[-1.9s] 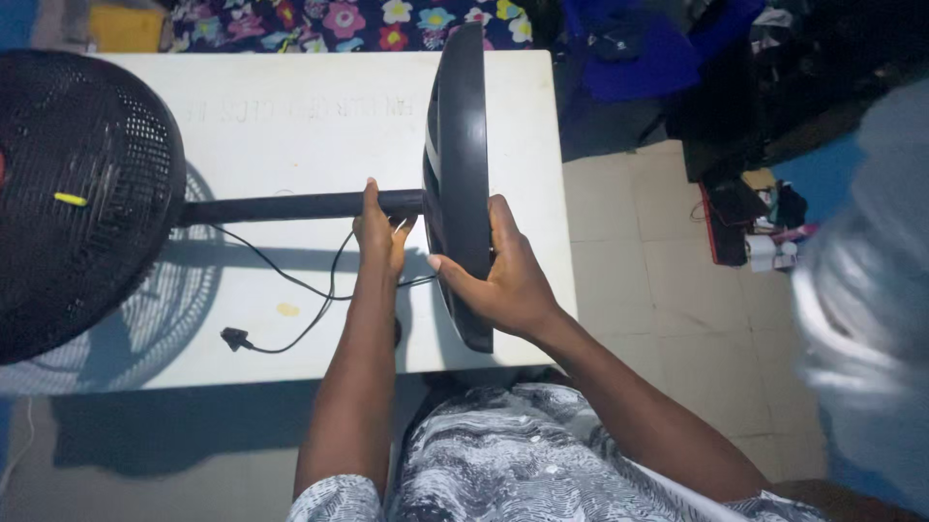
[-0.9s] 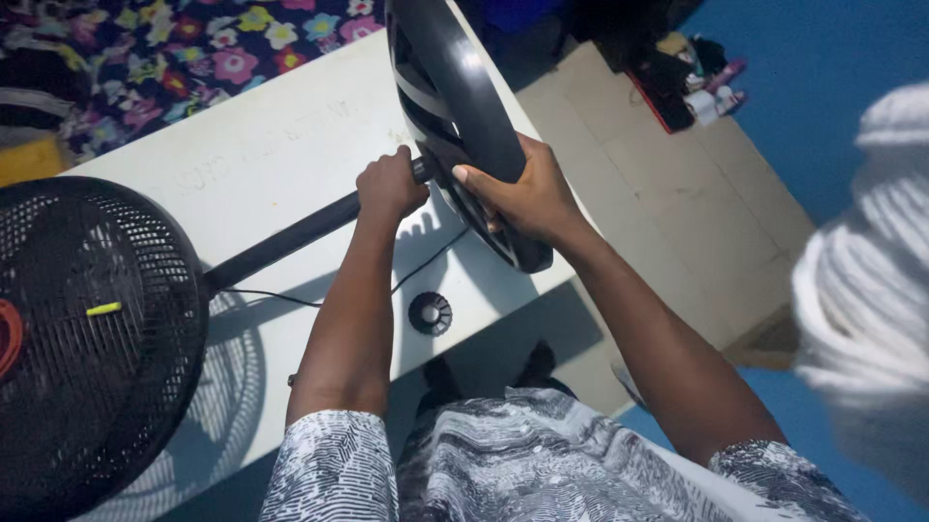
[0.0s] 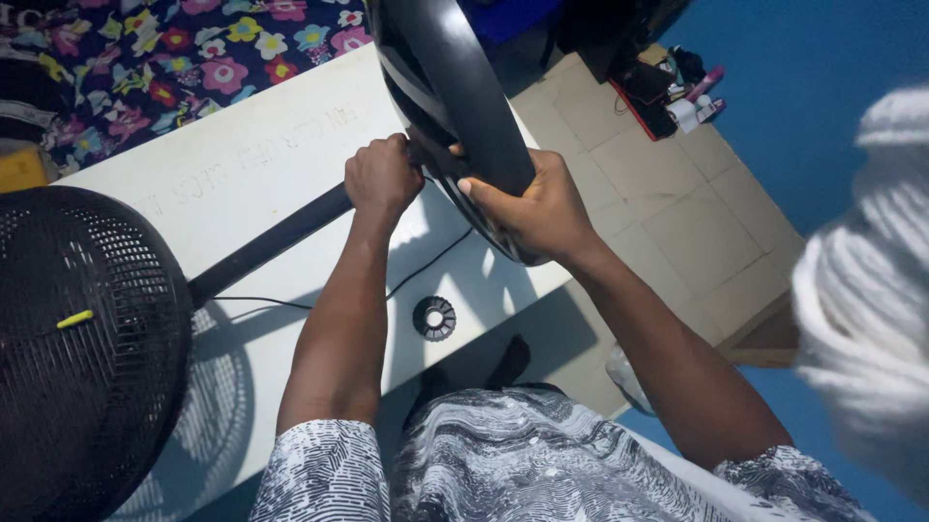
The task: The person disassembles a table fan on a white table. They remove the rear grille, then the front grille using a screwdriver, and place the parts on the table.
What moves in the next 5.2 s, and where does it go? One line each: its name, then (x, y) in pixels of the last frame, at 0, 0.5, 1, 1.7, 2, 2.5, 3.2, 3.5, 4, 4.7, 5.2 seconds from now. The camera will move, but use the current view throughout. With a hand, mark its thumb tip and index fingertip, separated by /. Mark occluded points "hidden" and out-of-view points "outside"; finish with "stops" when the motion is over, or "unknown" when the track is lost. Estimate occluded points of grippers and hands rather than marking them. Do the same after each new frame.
black fan with pole and cord: (99, 334) (104, 332) (94, 331) (124, 322) (132, 324) (134, 319) (124, 320) (127, 320) (122, 321) (132, 316) (184, 308)
round black fan base: (453, 116) (457, 104) (447, 97) (472, 105) (479, 108) (474, 95) (485, 99) (475, 90) (487, 87) (576, 116) (589, 95)
left hand: (406, 165)/(404, 157) (415, 158)/(405, 155) (398, 154)/(393, 142) (421, 172)/(413, 170) (423, 180)/(424, 173) (424, 176)/(418, 170) (417, 172)/(415, 167) (420, 171)/(418, 161) (413, 165)/(416, 159) (421, 173)/(421, 166) (445, 199)/(431, 171)
right hand: (465, 183)/(456, 158) (495, 230)/(507, 234) (498, 240)/(502, 193) (536, 228)/(538, 200) (534, 236)/(537, 186) (497, 169)/(510, 141) (516, 197)/(523, 131) (517, 202)/(521, 168) (535, 221)/(541, 213) (582, 208)/(586, 198) (599, 216)/(602, 202)

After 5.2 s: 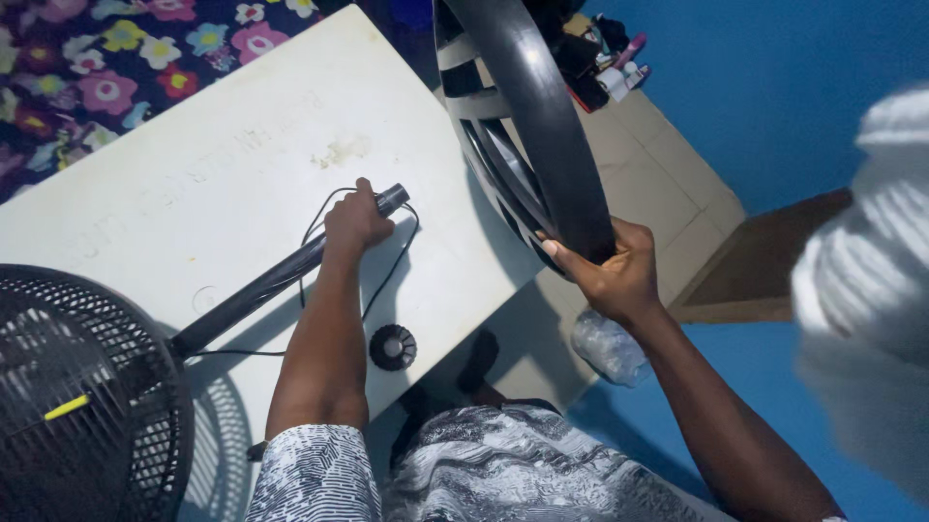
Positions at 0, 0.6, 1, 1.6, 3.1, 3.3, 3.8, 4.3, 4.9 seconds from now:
black fan with pole and cord: (96, 397) (119, 396) (129, 391) (43, 431) stops
round black fan base: (523, 130) (488, 114) (451, 107) (369, 110) (328, 100) stops
black plastic locking nut: (392, 347) (392, 347) (392, 347) (392, 347) (399, 335) (401, 342) (386, 312) (368, 179) (357, 80)
left hand: (384, 224)/(364, 194) (378, 222)/(373, 205) (367, 230)/(361, 215) (296, 262)/(279, 250) (416, 341)/(385, 317) (405, 345)/(386, 322) (399, 323)/(373, 300) (364, 203)/(328, 170) (335, 107)/(311, 81)
right hand: (550, 247)/(551, 230) (519, 212)/(527, 203) (501, 203)/(506, 193) (430, 217)/(412, 201) (415, 187)/(387, 171) (413, 202)/(402, 186) (420, 239)/(420, 221) (391, 173)/(386, 186) (375, 74)/(382, 81)

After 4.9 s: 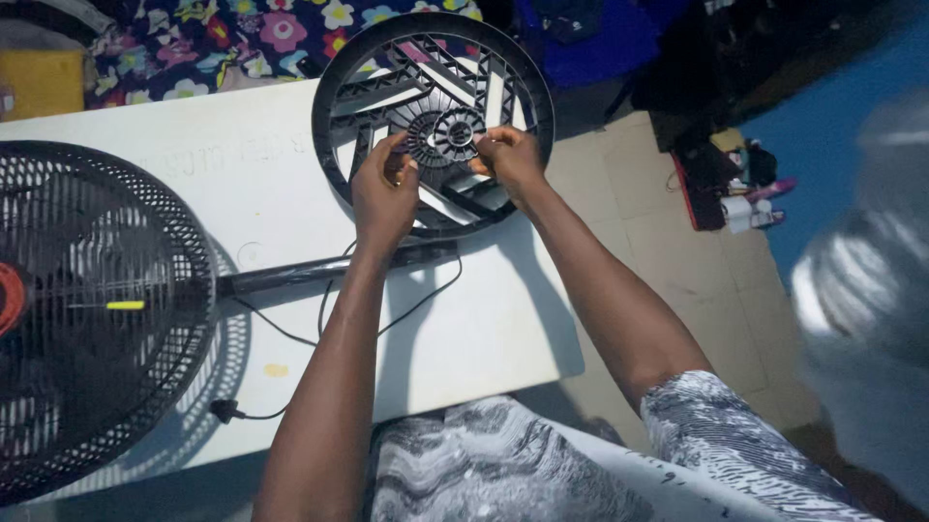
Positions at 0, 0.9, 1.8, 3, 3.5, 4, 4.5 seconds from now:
black plastic locking nut: (457, 135) (441, 142) (423, 144) stops
small yellow screwdriver: (120, 304) (120, 304) (120, 304) (123, 302) (216, 277) (301, 253) (234, 292)
left hand: (413, 164)/(404, 133) (395, 178)/(388, 149) (129, 349)/(117, 312) outside outside (41, 405)/(22, 372) (191, 374)/(224, 352)
right hand: (476, 138)/(480, 145) (460, 157)/(464, 149) (346, 278)/(355, 264) (79, 317)/(89, 291) (73, 300)/(91, 298) (256, 276)/(260, 275) (188, 321)/(187, 315)

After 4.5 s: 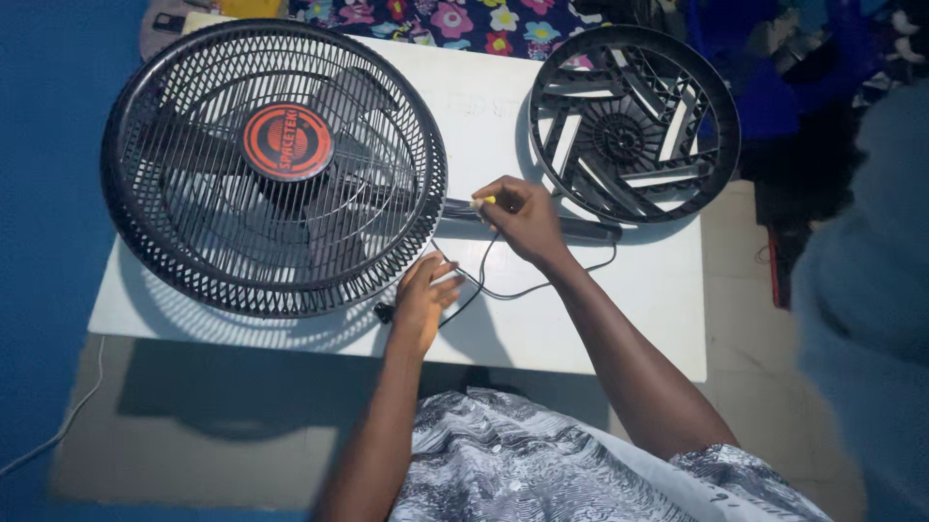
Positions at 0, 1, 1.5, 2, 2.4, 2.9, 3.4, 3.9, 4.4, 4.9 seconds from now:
small yellow screwdriver: (485, 202) (469, 230) (462, 226) (440, 223) (448, 223) (441, 221) (439, 220) (445, 224) (446, 223) (459, 209)
left hand: (433, 258)/(443, 253) (425, 250)/(438, 241) (426, 248)/(438, 242) (422, 253)/(435, 243) (424, 252)/(436, 244) (425, 255)/(438, 247) (425, 236)/(425, 225) (438, 264)/(439, 247) (427, 247)/(438, 241) (430, 242)/(442, 236)
right hand: (478, 205)/(475, 201) (458, 228)/(460, 228) (452, 226)/(456, 225) (424, 220)/(435, 224) (427, 223)/(446, 228) (450, 230)/(438, 222) (437, 228)/(433, 223) (440, 228)/(445, 221) (437, 231)/(441, 227) (436, 206)/(461, 212)

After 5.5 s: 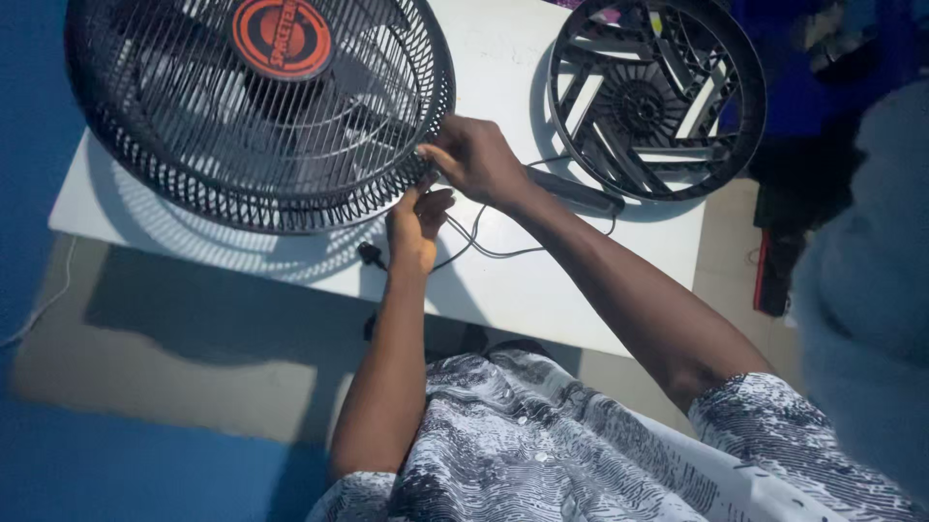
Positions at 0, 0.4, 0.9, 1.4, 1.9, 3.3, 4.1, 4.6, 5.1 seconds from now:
right hand: (428, 156)/(449, 153) (437, 149)/(448, 144) (433, 143)/(450, 149) (437, 148)/(444, 129) (423, 141)/(439, 129) (430, 147)/(441, 127) (436, 158)/(422, 118) (432, 151)/(432, 128) (442, 163)/(431, 140)

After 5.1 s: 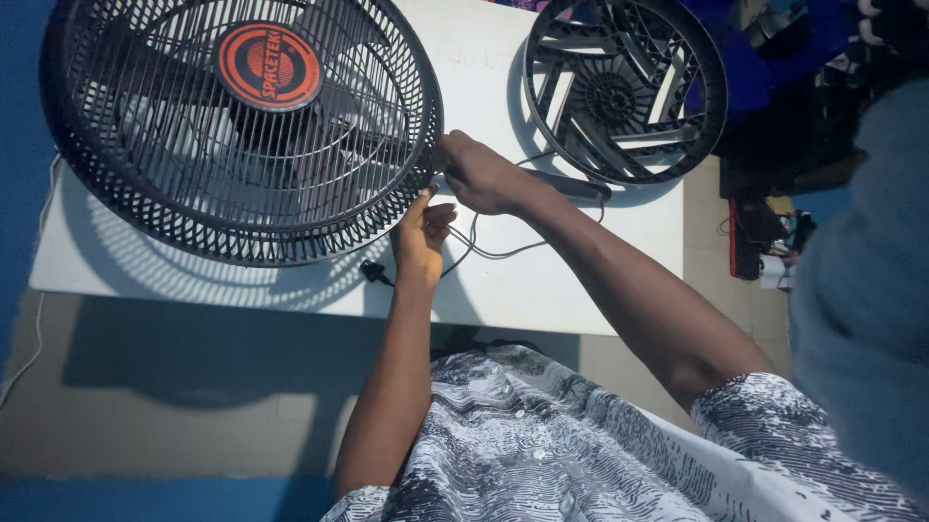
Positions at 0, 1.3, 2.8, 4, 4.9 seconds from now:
black fan with pole and cord: (269, 119) (269, 119) (269, 119) (271, 100) (272, 99)
small yellow screwdriver: (441, 168) (441, 176) (480, 155) (457, 166) (452, 167)
left hand: (425, 196)/(437, 190) (430, 196)/(435, 200) (418, 213)/(423, 137) (408, 195)/(418, 129) (409, 195)/(417, 129)
right hand: (450, 174)/(436, 153) (436, 180)/(448, 170) (470, 156)/(474, 159) (453, 166)/(454, 162) (448, 167)/(449, 164)

